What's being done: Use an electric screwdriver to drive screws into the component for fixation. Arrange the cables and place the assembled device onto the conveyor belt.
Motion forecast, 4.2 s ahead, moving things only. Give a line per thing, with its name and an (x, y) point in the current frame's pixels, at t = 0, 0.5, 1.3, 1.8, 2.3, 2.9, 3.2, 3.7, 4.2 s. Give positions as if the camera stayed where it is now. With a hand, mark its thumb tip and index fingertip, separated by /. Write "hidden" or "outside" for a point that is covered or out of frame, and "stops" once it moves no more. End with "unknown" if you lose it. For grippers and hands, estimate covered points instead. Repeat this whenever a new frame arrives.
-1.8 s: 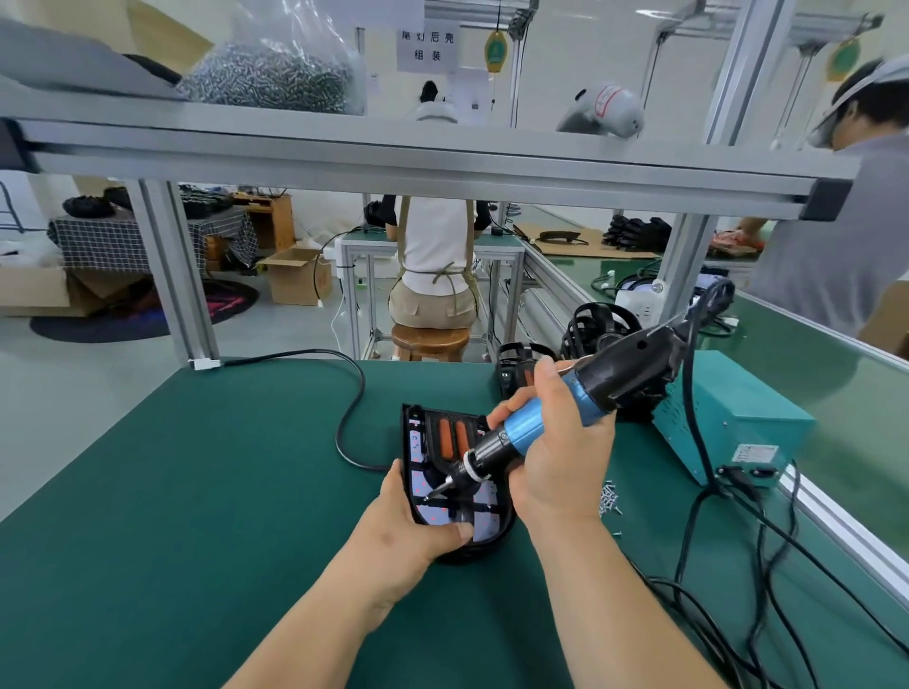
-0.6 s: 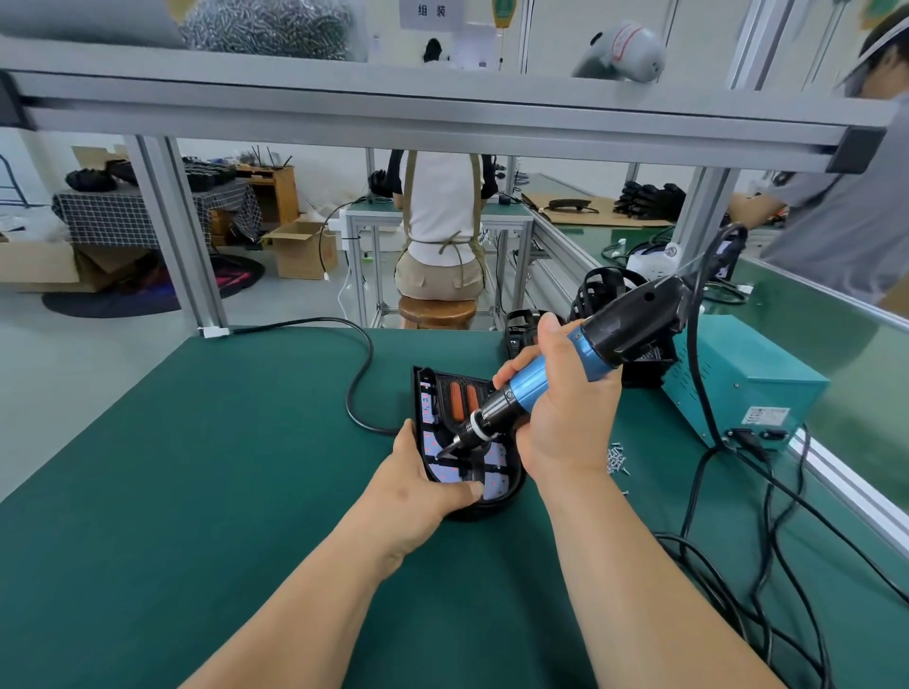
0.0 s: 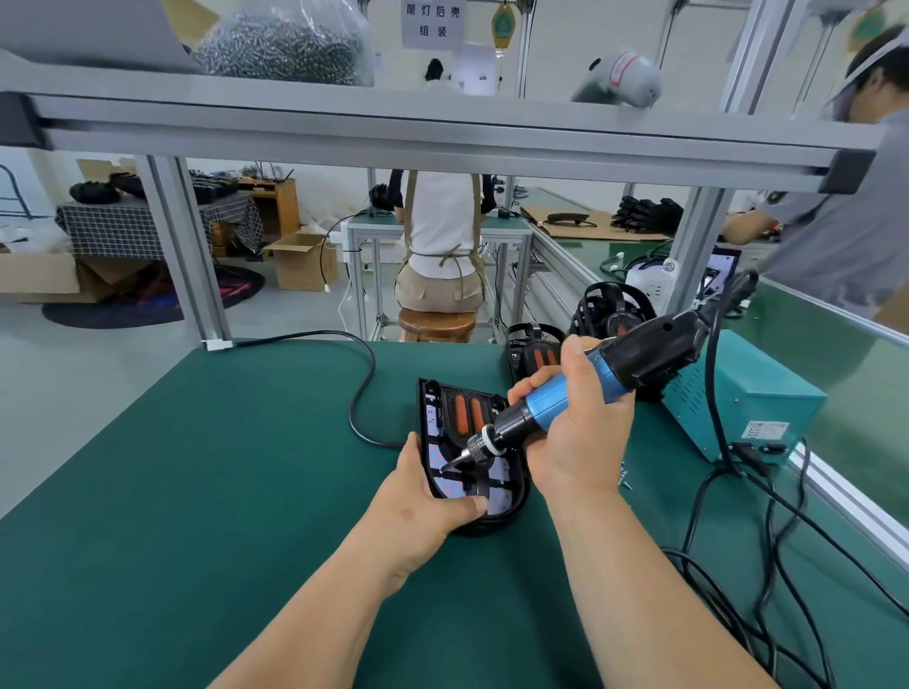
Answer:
blue and black electric screwdriver: (579, 386) (647, 433) (646, 474) (645, 462) stops
black cable with white connector: (358, 340) (358, 340) (358, 340) (358, 340) (358, 340) (369, 353) (392, 363) (397, 378) (398, 371)
left hand: (485, 508)/(468, 449) (474, 512)/(465, 448) (478, 510)/(465, 445) (509, 515)/(469, 475) (259, 365)/(257, 338) (354, 393)/(360, 398) (382, 419)/(399, 408) (397, 481)/(416, 485) (463, 430)/(462, 462)
right hand: (561, 340)/(571, 349) (667, 363)/(636, 400) (637, 466)/(666, 466) (469, 414)/(515, 400) (414, 442)/(505, 407) (418, 444)/(508, 407) (417, 444)/(507, 408) (417, 440)/(508, 409) (434, 438)/(506, 408)

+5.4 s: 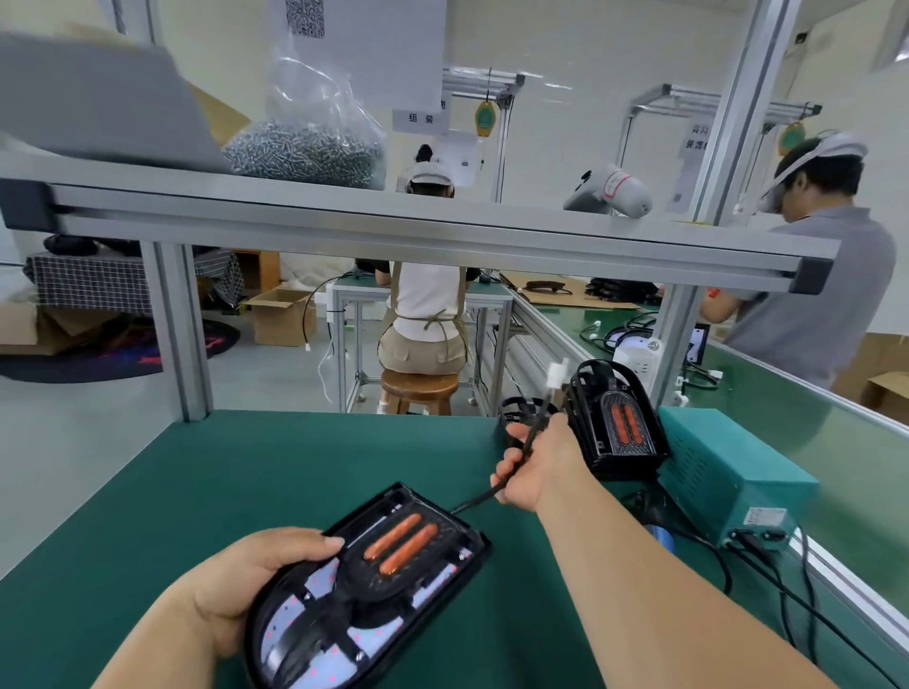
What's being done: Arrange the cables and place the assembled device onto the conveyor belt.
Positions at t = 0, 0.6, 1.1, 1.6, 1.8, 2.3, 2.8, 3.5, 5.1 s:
black lamp assembly with orange strips and white panel: (366, 591) (355, 498) (406, 485) (423, 488) (413, 492) (412, 501) (458, 485) outside hidden
black cable with white connector: (508, 476) (456, 453) hidden hidden hidden hidden hidden hidden hidden
left hand: (345, 574)/(358, 574) (326, 495)/(358, 494) (380, 484)/(409, 485) (419, 523)/(418, 493) (401, 526)/(405, 489) (361, 490)/(376, 491) (407, 483)/(429, 463) outside unknown
right hand: (542, 423)/(508, 430) (468, 476)/(457, 476) (421, 482)/(398, 479) (436, 479)/(409, 485) (461, 455)/(428, 477) (464, 512)/(451, 515) (505, 483)/(511, 476) outside unknown

